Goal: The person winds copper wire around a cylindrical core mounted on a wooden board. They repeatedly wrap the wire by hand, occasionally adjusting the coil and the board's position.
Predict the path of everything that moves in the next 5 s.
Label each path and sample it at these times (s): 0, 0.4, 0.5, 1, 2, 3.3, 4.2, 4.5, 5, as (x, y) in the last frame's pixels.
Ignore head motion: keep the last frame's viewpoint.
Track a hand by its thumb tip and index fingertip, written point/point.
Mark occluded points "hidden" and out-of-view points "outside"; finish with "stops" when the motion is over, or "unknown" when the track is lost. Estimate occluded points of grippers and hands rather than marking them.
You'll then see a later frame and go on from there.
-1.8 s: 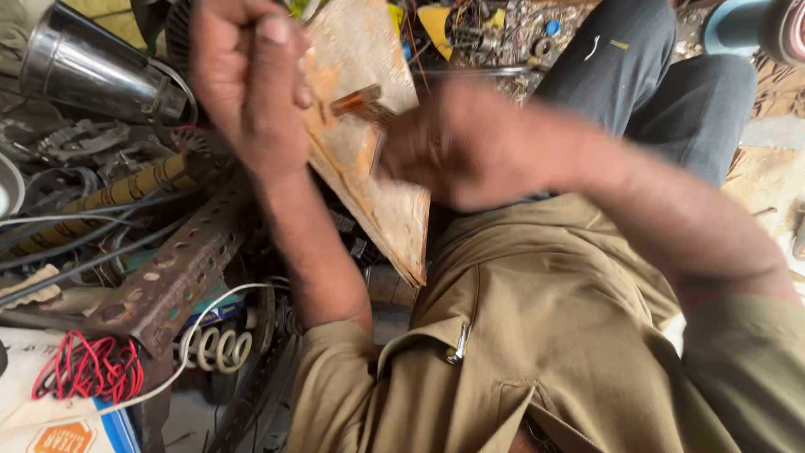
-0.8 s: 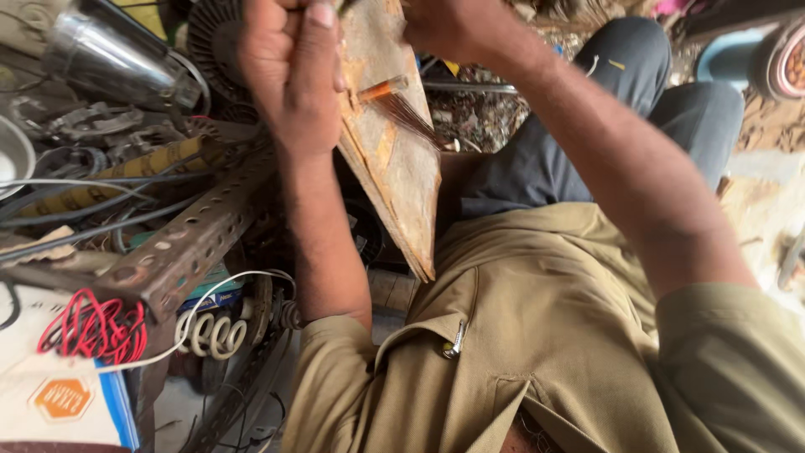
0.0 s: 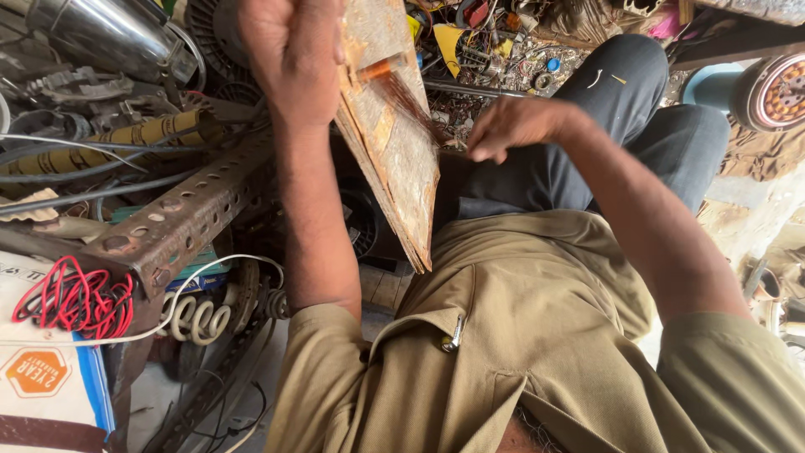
left hand: outside/(339, 19) outside outside/(321, 7) outside/(314, 2) (311, 12)/(334, 29) outside/(346, 14) outside/(351, 3) outside/(349, 35) outside/(329, 29)
right hand: (481, 149)/(475, 151) (459, 125)/(460, 120) (464, 122)/(461, 121) (467, 87)/(468, 97) (436, 148)/(447, 142) (426, 76)/(432, 72) (443, 112)/(453, 115) (451, 174)/(441, 173) (455, 156)/(462, 149)

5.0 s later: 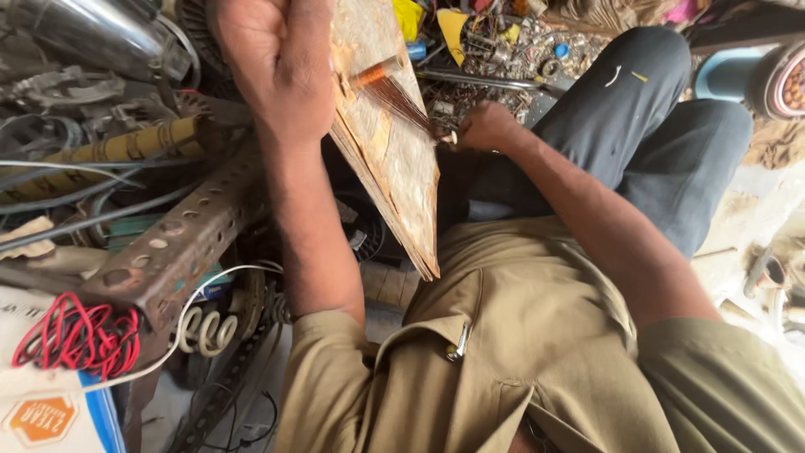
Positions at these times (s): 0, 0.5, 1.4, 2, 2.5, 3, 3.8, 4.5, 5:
plywood winding board with pegs: (384, 126) (396, 124) (395, 122) (396, 129) (392, 118) (400, 120) (407, 118) (397, 149) (390, 119)
copper wire coil: (399, 102) (405, 98) (401, 102) (387, 81) (392, 100) (405, 101) (407, 101) (403, 98) (401, 96)
left hand: outside/(317, 19) outside/(337, 31) outside/(335, 9) outside/(339, 20) outside outside outside (330, 1)/(326, 33) outside/(323, 38)
right hand: (453, 147)/(460, 140) (392, 9)/(421, 23) (412, 14)/(414, 8) (421, 93)/(414, 94) (447, 151)/(469, 141) (410, 35)/(422, 34) (417, 24)/(427, 26) (432, 105)/(434, 99) (449, 166)/(460, 155)

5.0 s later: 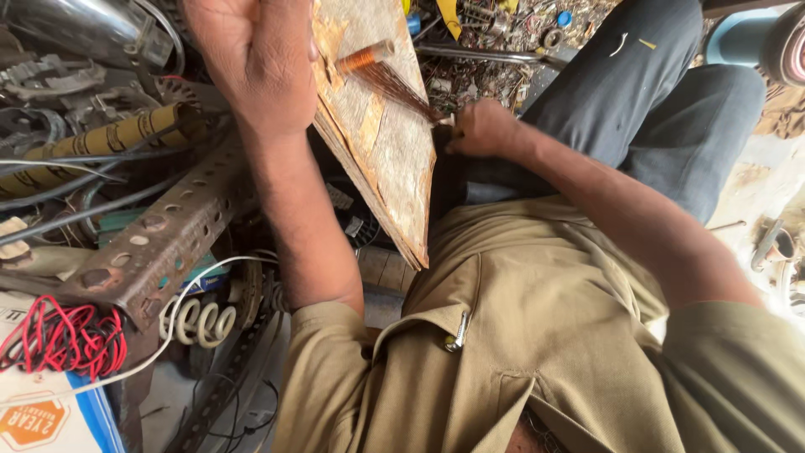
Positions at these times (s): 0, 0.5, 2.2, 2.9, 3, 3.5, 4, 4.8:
plywood winding board with pegs: (375, 113) (374, 122) (382, 120) (385, 130) (377, 129) (383, 121) (386, 126) (384, 130)
copper wire coil: (394, 84) (394, 93) (399, 91) (400, 101) (393, 96) (392, 94) (393, 93) (397, 89)
left hand: outside/(299, 30) outside/(315, 41) outside/(321, 28) outside/(333, 9) outside/(306, 29) outside outside/(327, 5) outside/(321, 18)
right hand: (446, 155)/(457, 143) (405, 29)/(419, 32) (420, 46)/(433, 60) (397, 24)/(406, 7) (436, 82)/(433, 75) (456, 124)/(462, 121) unknown

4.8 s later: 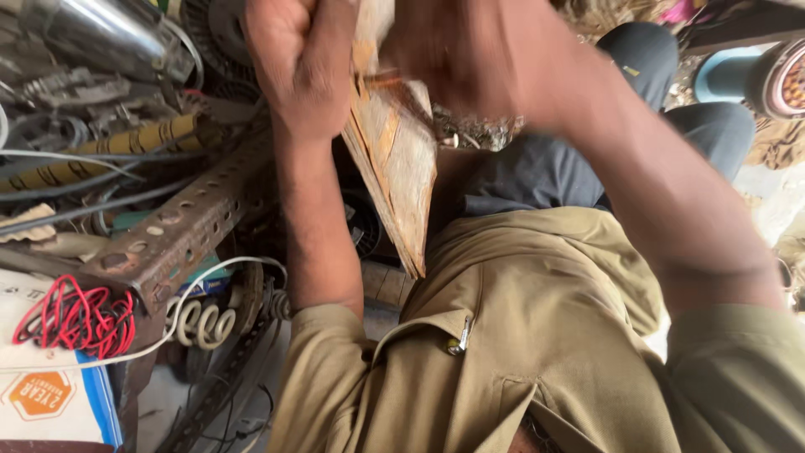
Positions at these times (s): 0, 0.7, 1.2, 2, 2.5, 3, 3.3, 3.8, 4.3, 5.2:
plywood winding board with pegs: (392, 132) (396, 125) (416, 113) (407, 111) (389, 132) (391, 132) (385, 129) (401, 144) (409, 124) (397, 140)
copper wire coil: (405, 98) (405, 102) (380, 115) (395, 112) (389, 123) (406, 118) (404, 123) (417, 128) (377, 113) (382, 123)
left hand: outside/(339, 29) outside outside (309, 1)/(306, 8) (304, 1)/(315, 1) (332, 10)/(340, 7) (308, 6)/(316, 11) (340, 27)/(343, 28) outside (311, 9)/(312, 16)
right hand: (444, 87)/(437, 76) (457, 105)/(457, 131) (456, 155)/(469, 147) (440, 57)/(428, 63) (453, 168)/(461, 161) (389, 18)/(399, 24) (447, 158)/(462, 154) (420, 35)/(406, 19) (435, 197)/(451, 189) (415, 211)/(429, 214)

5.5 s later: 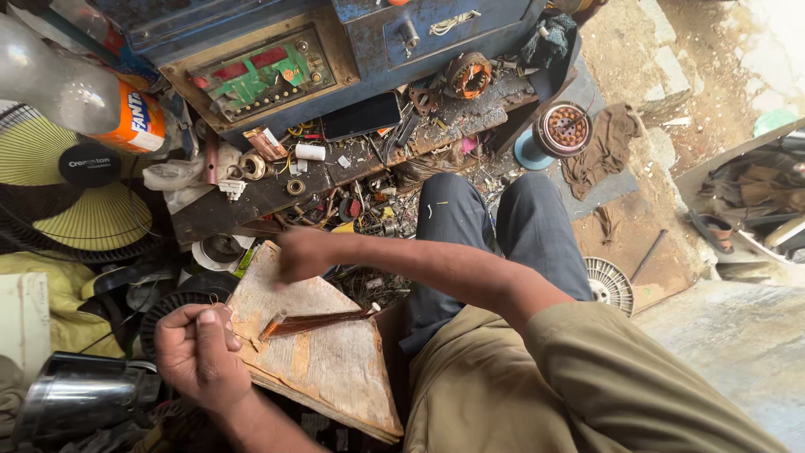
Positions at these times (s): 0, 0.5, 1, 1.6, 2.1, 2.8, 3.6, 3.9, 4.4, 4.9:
plywood winding board with pegs: (312, 342) (304, 340) (307, 342) (261, 348) (252, 357) (246, 365) (239, 363) (242, 362) (237, 360) (247, 360)
copper wire coil: (314, 321) (313, 321) (313, 328) (293, 318) (306, 305) (307, 312) (302, 302) (278, 318) (302, 299) (304, 307)
left hand: (210, 317)/(208, 316) (200, 322)/(201, 325) (214, 326)/(211, 326) (174, 314)/(179, 316) (159, 332)/(167, 328) (153, 328)/(164, 326) (147, 340)/(166, 342) (149, 334)/(171, 329) (138, 338)/(159, 333) (156, 332)/(172, 329)
right hand: (268, 266)/(267, 263) (366, 383)/(371, 370) (272, 303)/(280, 300) (375, 351)/(372, 346) (345, 292)/(351, 290) (316, 283)/(330, 282) (352, 290)/(350, 286) (339, 344)/(353, 340) (362, 310)/(363, 298) (300, 275)/(305, 264)

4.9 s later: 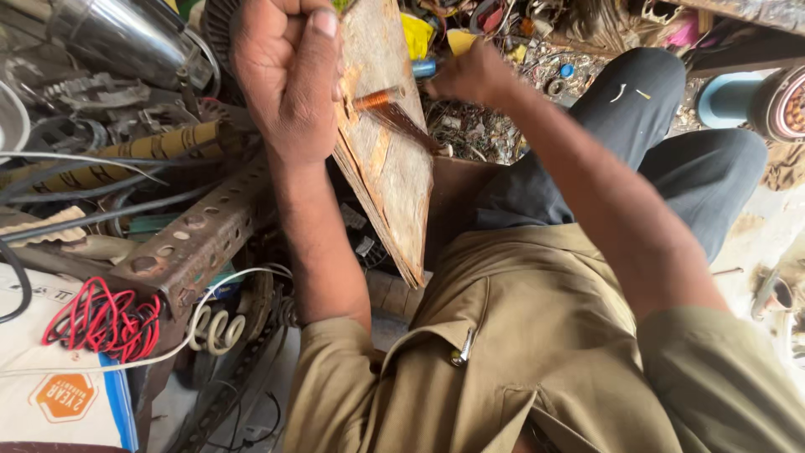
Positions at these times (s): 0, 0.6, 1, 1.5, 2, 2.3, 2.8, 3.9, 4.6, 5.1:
plywood winding board with pegs: (385, 143) (379, 148) (375, 142) (379, 131) (390, 144) (378, 137) (384, 135) (391, 149) (396, 130) (416, 151)
left hand: (317, 15)/(328, 29) (316, 18)/(329, 26) (306, 15)/(322, 38) (300, 1)/(318, 20) (320, 12)/(333, 13) (306, 12)/(324, 15) (315, 11)/(332, 16) (319, 23)/(327, 28) (312, 17)/(311, 23) (333, 18)/(333, 29)
right hand: (423, 83)/(433, 75) (411, 66)/(420, 72) (442, 190)/(460, 197) (445, 150)/(459, 142) (408, 55)/(424, 64) (459, 142)/(460, 143) (425, 187)/(429, 182) (432, 108)/(439, 104) (431, 121)/(445, 123) (381, 83)/(394, 80)

